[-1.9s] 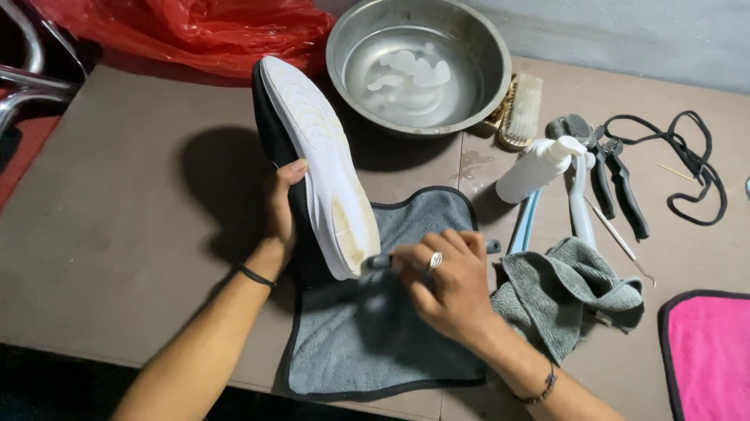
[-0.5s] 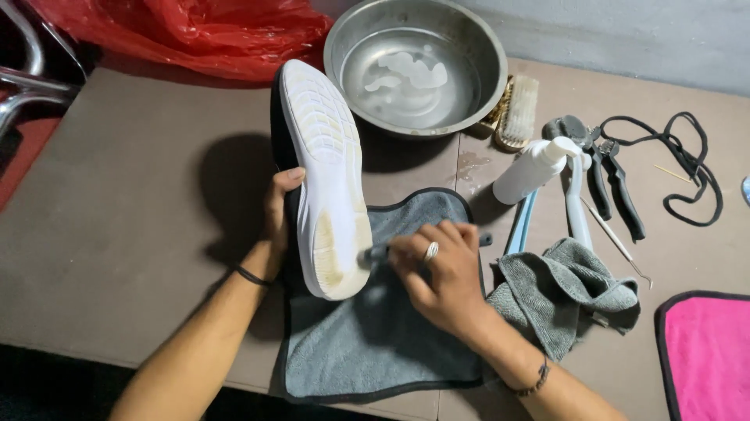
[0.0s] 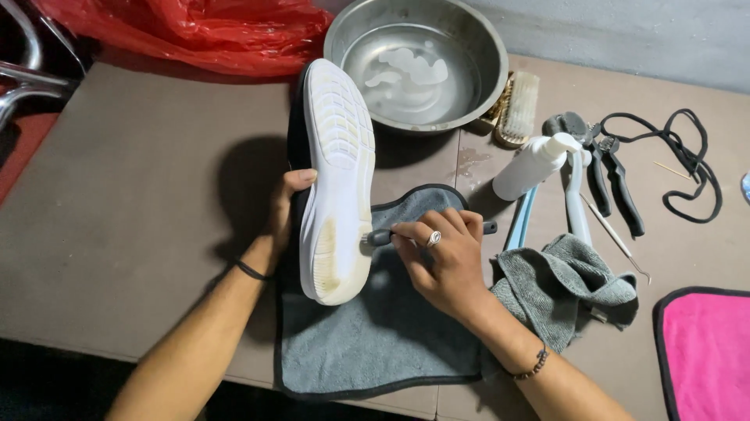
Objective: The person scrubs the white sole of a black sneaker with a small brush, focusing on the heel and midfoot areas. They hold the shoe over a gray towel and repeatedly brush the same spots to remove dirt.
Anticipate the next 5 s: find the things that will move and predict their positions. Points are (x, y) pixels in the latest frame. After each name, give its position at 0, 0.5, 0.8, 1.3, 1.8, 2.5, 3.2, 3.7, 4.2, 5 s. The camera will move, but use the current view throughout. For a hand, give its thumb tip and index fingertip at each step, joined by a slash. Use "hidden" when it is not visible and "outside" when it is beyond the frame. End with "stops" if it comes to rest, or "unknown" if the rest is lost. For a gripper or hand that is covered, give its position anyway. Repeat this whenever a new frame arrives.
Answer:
black sneaker with white sole: (334, 181) (342, 186) (341, 187) (338, 186) (329, 179) (322, 172) (307, 167) (302, 166) stops
small dark scrubbing brush: (410, 234) (410, 238) (412, 233) (409, 230) (398, 254) (395, 264) (413, 236) (412, 231) stops
left hand: (333, 158)/(338, 177) (357, 175)/(352, 188) (349, 171)/(349, 186) (336, 168)/(344, 184) (306, 156)/(330, 167) (296, 163)/(316, 171) (299, 138)/(307, 145) (310, 131)/(310, 141) (306, 137)/(305, 143) (288, 149)/(300, 148)
right hand: (402, 244)/(393, 235) (399, 243)/(394, 237) (401, 242)/(397, 234) (403, 235)/(397, 229) (394, 264)/(382, 253) (390, 275)/(382, 264) (405, 242)/(400, 235) (400, 233)/(397, 231) stops

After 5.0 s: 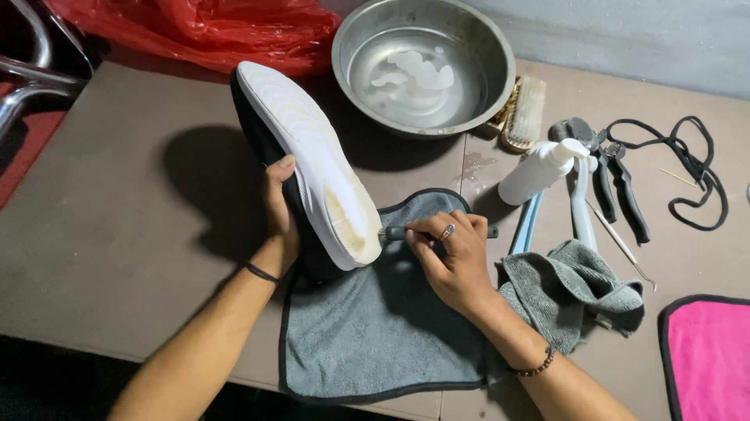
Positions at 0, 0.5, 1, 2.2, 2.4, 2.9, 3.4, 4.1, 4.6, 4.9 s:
black sneaker with white sole: (307, 168) (309, 172) (322, 178) (329, 178) (331, 177) (328, 179) (331, 181) (327, 174) stops
small dark scrubbing brush: (420, 234) (419, 236) (418, 247) (424, 240) (417, 252) (414, 262) (404, 272) (419, 248) (425, 249) (420, 254)
left hand: (296, 151)/(306, 150) (285, 145)/(321, 150) (294, 172)/(336, 167) (304, 153)/(334, 159) (308, 159)/(335, 165) (304, 170)/(336, 172) (303, 170)/(327, 186) (314, 154)/(334, 164) (333, 151)/(332, 157) (333, 144)/(331, 152)
right hand: (411, 235)/(406, 233) (410, 238)/(409, 236) (412, 254)/(404, 249) (414, 243)/(410, 242) (407, 261)/(403, 258) (403, 267)/(399, 264) (395, 281)/(389, 274) (411, 261)/(405, 252) (417, 260)/(411, 254) (409, 268)/(405, 262)

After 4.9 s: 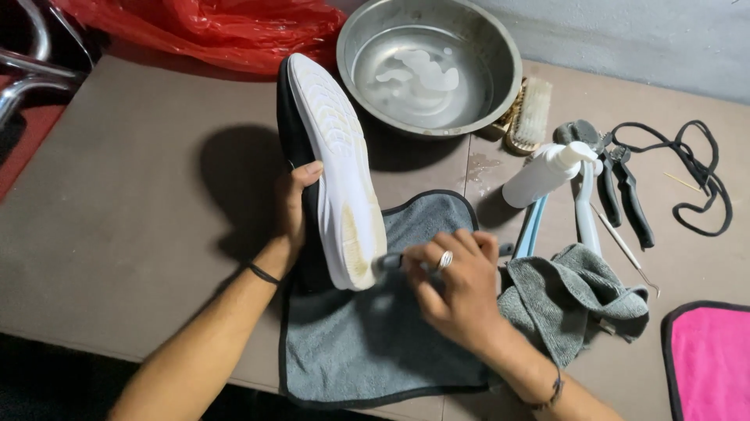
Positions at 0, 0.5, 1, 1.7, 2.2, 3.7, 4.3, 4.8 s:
small dark scrubbing brush: (424, 257) (427, 252) (429, 252) (412, 272) (413, 273) (421, 258) (411, 270) (414, 267)
left hand: (338, 144)/(335, 152) (315, 167)/(324, 169) (312, 167)/(324, 154) (320, 155)/(325, 160) (323, 153)/(327, 158) (320, 154)/(320, 156) (315, 155)/(318, 158) (306, 168)/(318, 161)
right hand: (413, 271)/(409, 265) (418, 259)/(415, 255) (419, 256)/(414, 253) (409, 289)/(401, 279) (406, 287)/(397, 279) (411, 270)/(406, 267) (399, 279)/(398, 280) (407, 273)/(400, 270)

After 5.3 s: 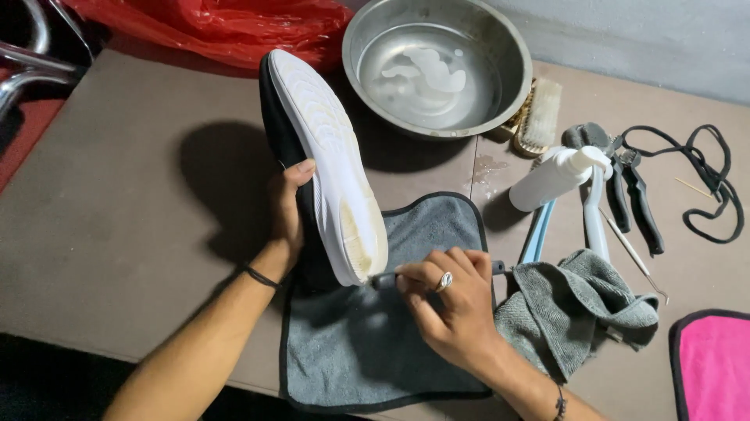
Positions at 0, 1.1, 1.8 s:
black sneaker with white sole: (323, 170) (325, 174) (340, 176)
small dark scrubbing brush: (417, 276) (476, 215) (485, 216)
left hand: (308, 168)/(317, 166) (286, 146)/(322, 142) (304, 159)/(351, 147)
right hand: (408, 282)/(401, 278) (475, 233)/(482, 212) (493, 234)/(517, 213)

